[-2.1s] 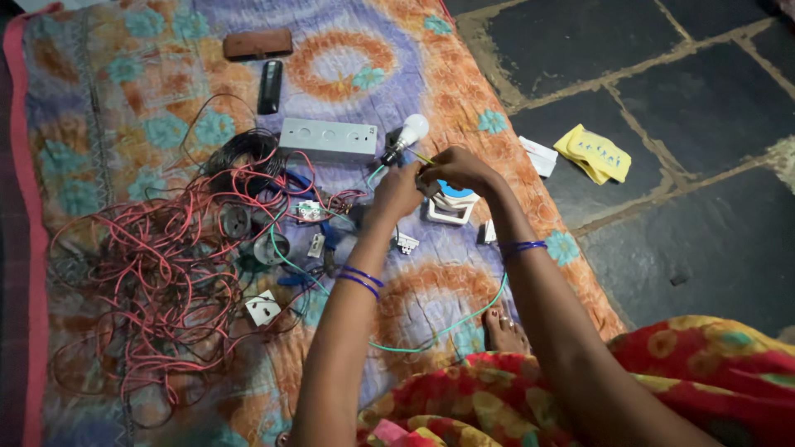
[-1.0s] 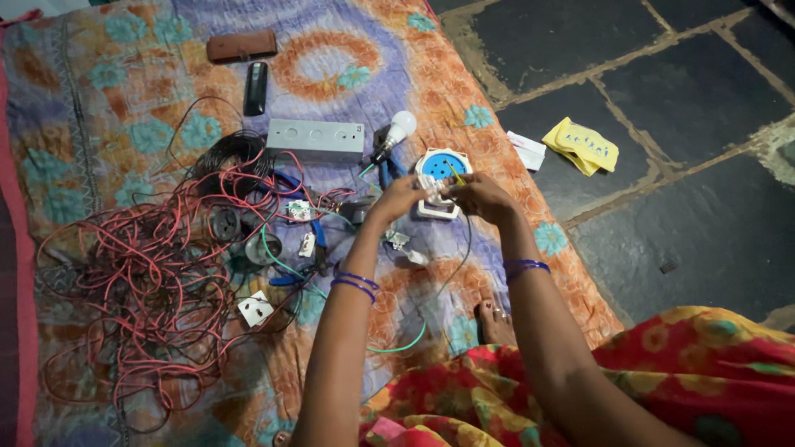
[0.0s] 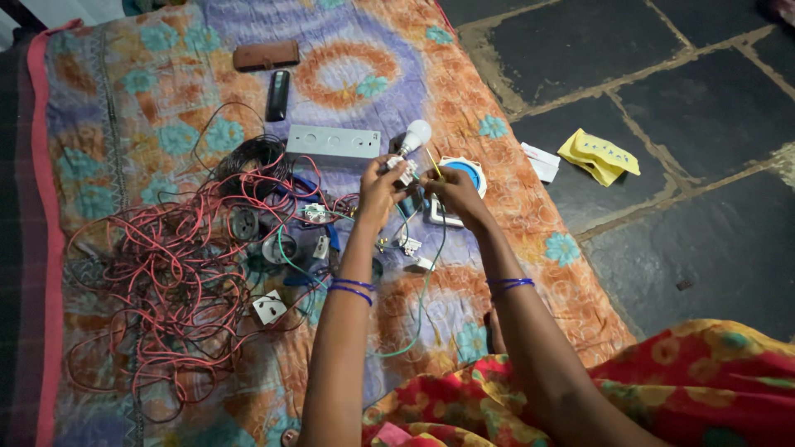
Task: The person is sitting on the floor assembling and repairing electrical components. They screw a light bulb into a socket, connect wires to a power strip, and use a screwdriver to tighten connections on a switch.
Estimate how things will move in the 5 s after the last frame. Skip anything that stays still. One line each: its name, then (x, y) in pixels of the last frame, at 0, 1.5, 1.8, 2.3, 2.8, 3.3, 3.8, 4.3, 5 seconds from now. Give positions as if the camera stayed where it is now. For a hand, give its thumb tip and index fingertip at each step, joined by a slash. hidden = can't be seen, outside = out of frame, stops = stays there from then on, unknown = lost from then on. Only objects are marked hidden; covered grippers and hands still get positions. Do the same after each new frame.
yellow screwdriver: (435, 166) (413, 164) (412, 167) (410, 168) (413, 168) (426, 163) (411, 153) (426, 152) (440, 147)
white switch: (401, 170) (385, 148) (384, 149) (383, 148) (381, 148) (372, 143) (379, 144) (381, 144) (305, 188)
green wire: (416, 335) (410, 338) (409, 339) (410, 338) (410, 337) (409, 333) (401, 337) (414, 347) (404, 357)
left hand: (401, 164)/(396, 159) (389, 150)/(386, 128) (391, 153)/(391, 130) (391, 152)/(391, 129) (388, 152)/(388, 131) (379, 143)/(376, 126) (386, 140)/(377, 129) (395, 144)/(386, 129) (316, 179)/(303, 171)
right hand: (424, 182)/(424, 184) (419, 166)/(424, 161) (417, 173)/(420, 169) (416, 169)/(429, 165) (415, 174)/(422, 168) (425, 170)/(426, 160) (396, 166)/(401, 164) (407, 164)/(411, 166) (422, 157)/(417, 160)

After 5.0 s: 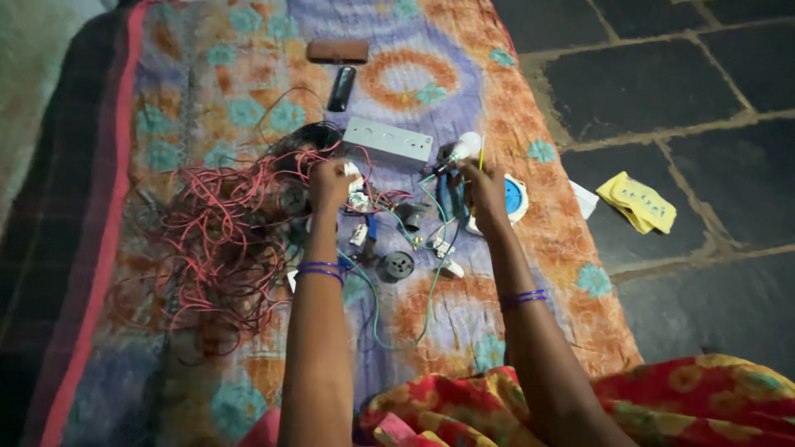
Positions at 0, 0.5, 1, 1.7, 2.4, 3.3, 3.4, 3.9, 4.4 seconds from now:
yellow screwdriver: (481, 159) (457, 191) (479, 167) (452, 163) (475, 175) (536, 235) (530, 233) hidden hidden
white switch: (352, 174) (350, 219) stops
green wire: (420, 335) (422, 341) (428, 321) (446, 301) (436, 305) (450, 322) (449, 319) (444, 289) (433, 257)
left hand: (358, 172)/(348, 163) (416, 184)/(413, 203) (448, 160)/(452, 166) (428, 154)/(426, 158) (439, 147)/(440, 152) (416, 175)/(413, 178) (414, 184)/(413, 185) (407, 181)/(405, 179) (418, 170)/(417, 169)
right hand: (462, 165)/(456, 168) (431, 198)/(431, 199) (457, 174)/(457, 180) (436, 175)/(440, 168) (447, 173)/(446, 174) (517, 241)/(527, 245) (514, 238)/(530, 245) (470, 184)/(478, 157) (472, 181)/(466, 160)

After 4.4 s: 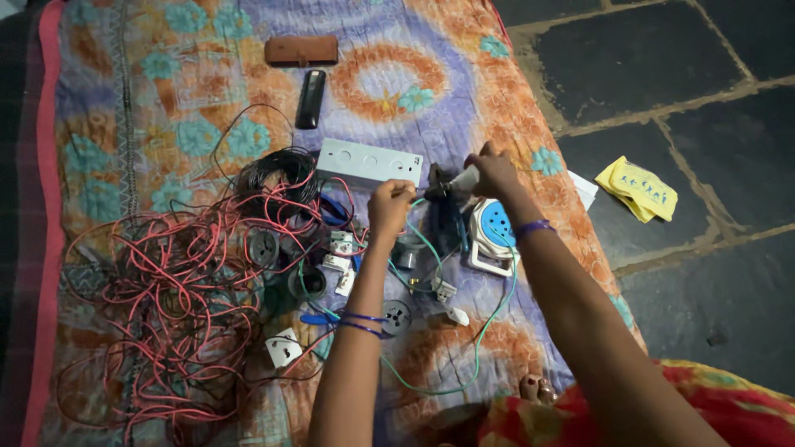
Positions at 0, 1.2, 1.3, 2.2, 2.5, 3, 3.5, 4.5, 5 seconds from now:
white light bulb: (467, 178) (529, 165) (531, 168) (540, 177) (525, 181) (430, 237) (292, 318) hidden hidden
black bulb holder: (437, 191) (476, 201) (478, 203) (493, 228) (493, 248) stops
green wire: (466, 385) outside outside (492, 412) (455, 442) stops
grey angled bulb socket: (406, 253) (406, 253) (406, 253) hidden hidden hidden (213, 211) (93, 280) (87, 271)
left hand: (412, 188)/(411, 185) (466, 193)/(458, 173) (464, 194)/(458, 172) (457, 215)/(448, 202) (425, 244)/(408, 237) (438, 243)/(427, 229) (177, 194)/(185, 178) (64, 229)/(44, 176) (56, 217)/(16, 160)
right hand: (473, 190)/(465, 165) (492, 151)/(491, 137) (492, 155)/(492, 140) (525, 143)/(520, 134) (521, 143)/(511, 133) (455, 161)/(441, 143) (385, 165)/(349, 146) (297, 298)/(296, 219) (283, 351)/(287, 240)

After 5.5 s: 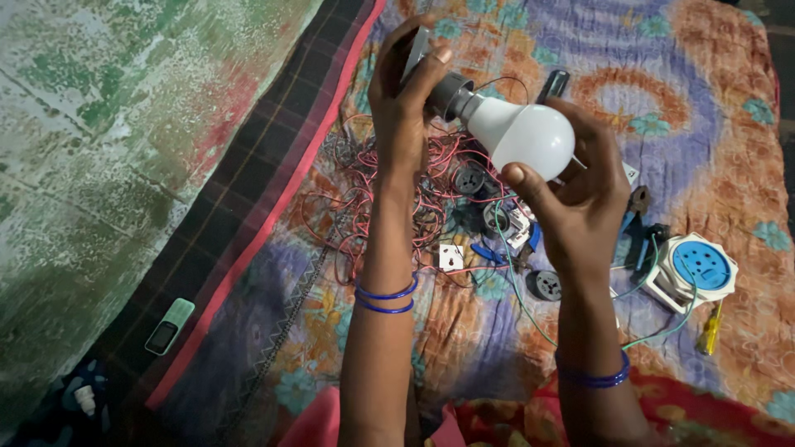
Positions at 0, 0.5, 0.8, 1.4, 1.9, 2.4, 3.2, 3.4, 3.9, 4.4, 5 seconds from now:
white light bulb: (522, 137) (512, 146) (514, 146) (520, 136) (551, 141) (551, 154) (537, 141) (528, 144) (566, 147) (609, 115) (598, 122)
grey angled bulb socket: (440, 84) (438, 83) (441, 82) (450, 79) (462, 91) (456, 87) (463, 24) (456, 14) (442, 13) (458, 10) (472, 13)
left hand: (441, 59)/(427, 21) (441, 60)/(427, 17) (445, 58)/(434, 23) (465, 38)/(463, 37) (466, 44)/(480, 60) (470, 25)/(479, 46) (463, 11)/outside (465, 5)/outside outside outside outside
right hand: (506, 166)/(551, 112) (491, 174)/(544, 114) (487, 173)/(547, 112) (527, 136)/(533, 100) (626, 129)/(579, 95) (538, 210)/(592, 123) (557, 149)/(555, 104) (554, 151)/(548, 107) (574, 196)/(586, 111) (597, 182)/(657, 73) (577, 181)/(655, 85)

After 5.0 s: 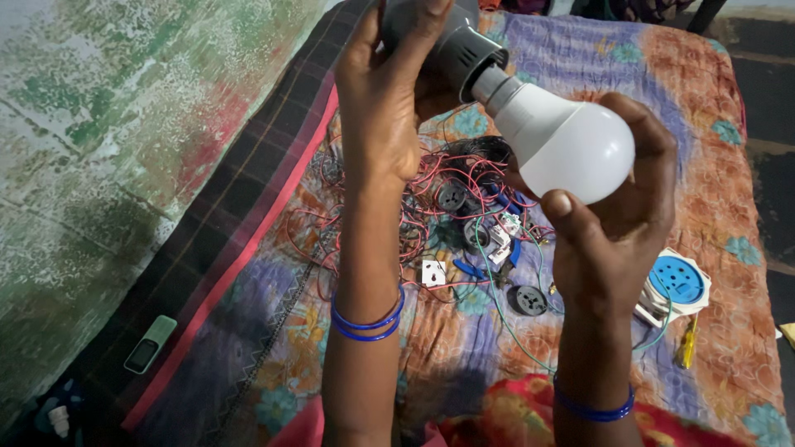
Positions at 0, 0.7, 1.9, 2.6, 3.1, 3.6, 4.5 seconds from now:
white light bulb: (565, 142) (551, 153) (503, 147) (510, 147) (504, 145) (543, 124) (585, 163)
grey angled bulb socket: (453, 47) (461, 54) (447, 48) (459, 55) (456, 59) (498, 82) (571, 152)
left hand: (429, 16)/outside (456, 9)/outside (449, 38)/(468, 22) (463, 59)/(484, 59) (436, 53)/(481, 26) (480, 70)/(552, 59) (526, 176)/(524, 180)
right hand: (547, 193)/(613, 110) (536, 198)/(598, 125) (540, 156)/(522, 116) (469, 178)/(536, 116) (465, 180)/(533, 115) (512, 159)/(603, 91) (568, 177)/(601, 147)

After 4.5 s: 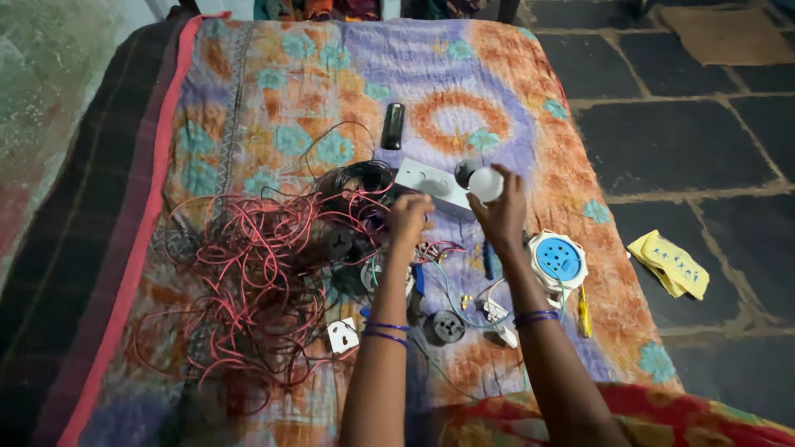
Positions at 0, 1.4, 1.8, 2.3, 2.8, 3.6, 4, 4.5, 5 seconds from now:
white light bulb: (484, 184) (443, 163) stops
black bulb holder: (535, 241) (535, 241) (533, 240) (531, 239) (529, 238) (457, 213) (471, 190) (453, 189) (441, 178)
green wire: (466, 394) (466, 394) (466, 394) (466, 394) (506, 409) (533, 436) (535, 443) outside outside
grey angled bulb socket: (468, 173) (441, 175) stops
left hand: (428, 196)/(426, 198) (424, 240)/(429, 232) (414, 247)/(410, 239) (419, 247)/(413, 243) (463, 243)/(458, 243) (455, 185)/(480, 192) (470, 201)/(465, 192) (468, 197)/(457, 185) (427, 180)/(436, 196)
right hand: (469, 195)/(494, 163) (438, 207)/(475, 178) (519, 221)/(530, 215) (524, 238)/(538, 226) (540, 247)/(538, 247) (500, 207)/(494, 194) (485, 179)/(481, 177) (472, 162)/(479, 179) (453, 167)/(450, 154)

